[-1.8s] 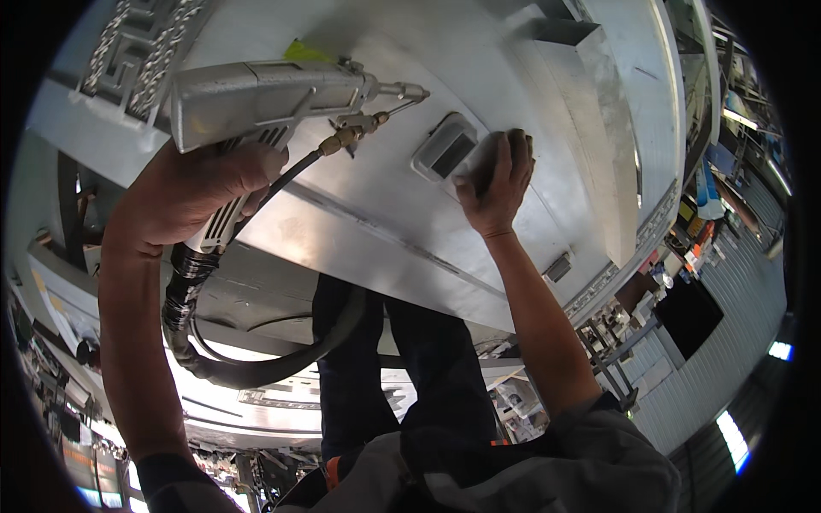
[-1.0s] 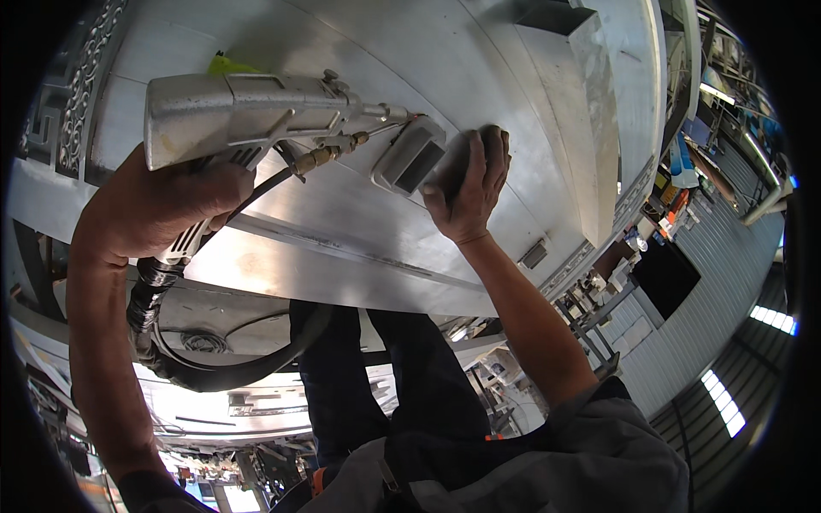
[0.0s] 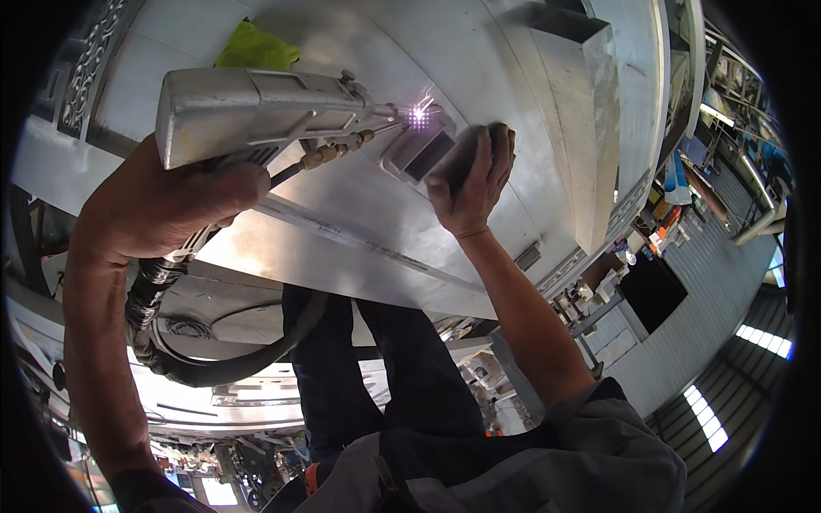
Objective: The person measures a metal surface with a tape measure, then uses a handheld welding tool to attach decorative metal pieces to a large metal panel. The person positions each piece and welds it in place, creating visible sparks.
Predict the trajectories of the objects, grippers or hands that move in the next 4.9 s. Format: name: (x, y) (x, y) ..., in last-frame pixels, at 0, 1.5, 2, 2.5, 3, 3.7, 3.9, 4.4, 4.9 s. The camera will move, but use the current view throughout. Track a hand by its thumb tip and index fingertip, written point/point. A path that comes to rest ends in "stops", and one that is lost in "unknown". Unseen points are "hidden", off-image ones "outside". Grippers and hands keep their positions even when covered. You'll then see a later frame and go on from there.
handheld laser welding gun: (254, 113) (237, 186) (236, 199) (213, 229) (263, 113) (268, 103) (264, 105) (260, 122) (249, 149)
left hand: (255, 181)/(253, 189) (259, 251)/(250, 219) (256, 267)/(250, 225) (233, 297)/(228, 244) (282, 187)/(268, 173) (286, 172)/(273, 161) (285, 179)/(265, 164) (281, 201)/(275, 151) (276, 222)/(272, 179)

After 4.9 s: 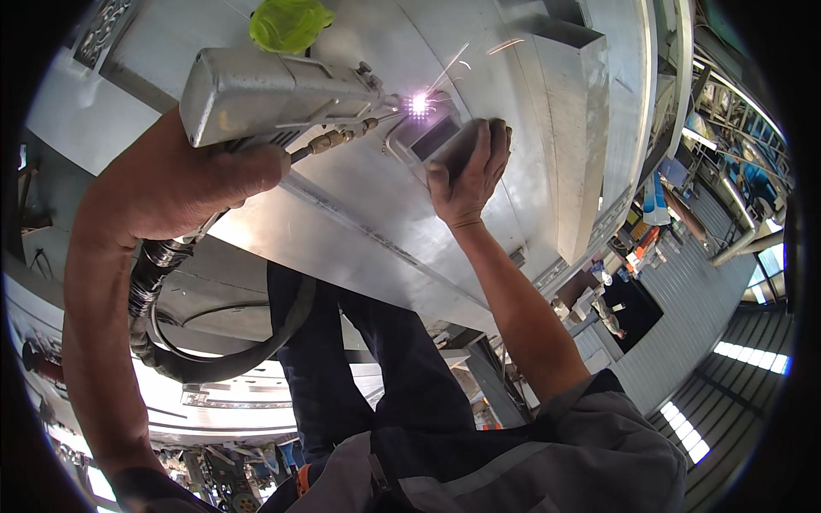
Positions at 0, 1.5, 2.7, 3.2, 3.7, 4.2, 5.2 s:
handheld laser welding gun: (272, 97) (232, 164) (298, 53) (288, 65) (270, 93) (248, 119) (164, 189)
left hand: (291, 168)/(284, 139) (234, 235)/(228, 206) (291, 117)/(280, 109) (282, 134)/(272, 117) (267, 156)/(257, 155) (249, 190)/(235, 173) (240, 384)/(194, 221)

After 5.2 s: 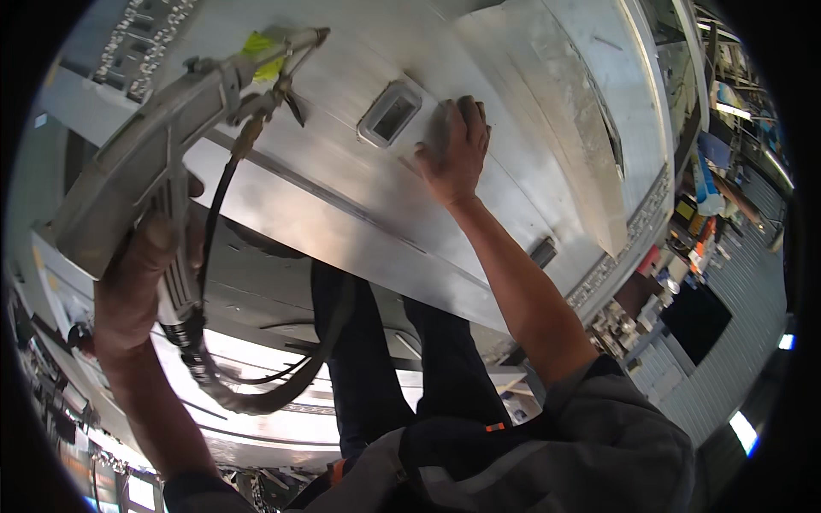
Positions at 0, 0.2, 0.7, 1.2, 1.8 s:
handheld laser welding gun: (160, 144) (279, 131) (565, 174) (371, 256) (360, 229)
left hand: (169, 234)/(184, 176) (342, 192)/(319, 164) (326, 222)/(280, 204) (295, 202)/(248, 205) (313, 187)/(259, 195)
right hand: (414, 144)/(451, 101) (460, 223)/(417, 118) (594, 214)/(530, 196) (398, 313)/(399, 264) (378, 279)/(387, 236)

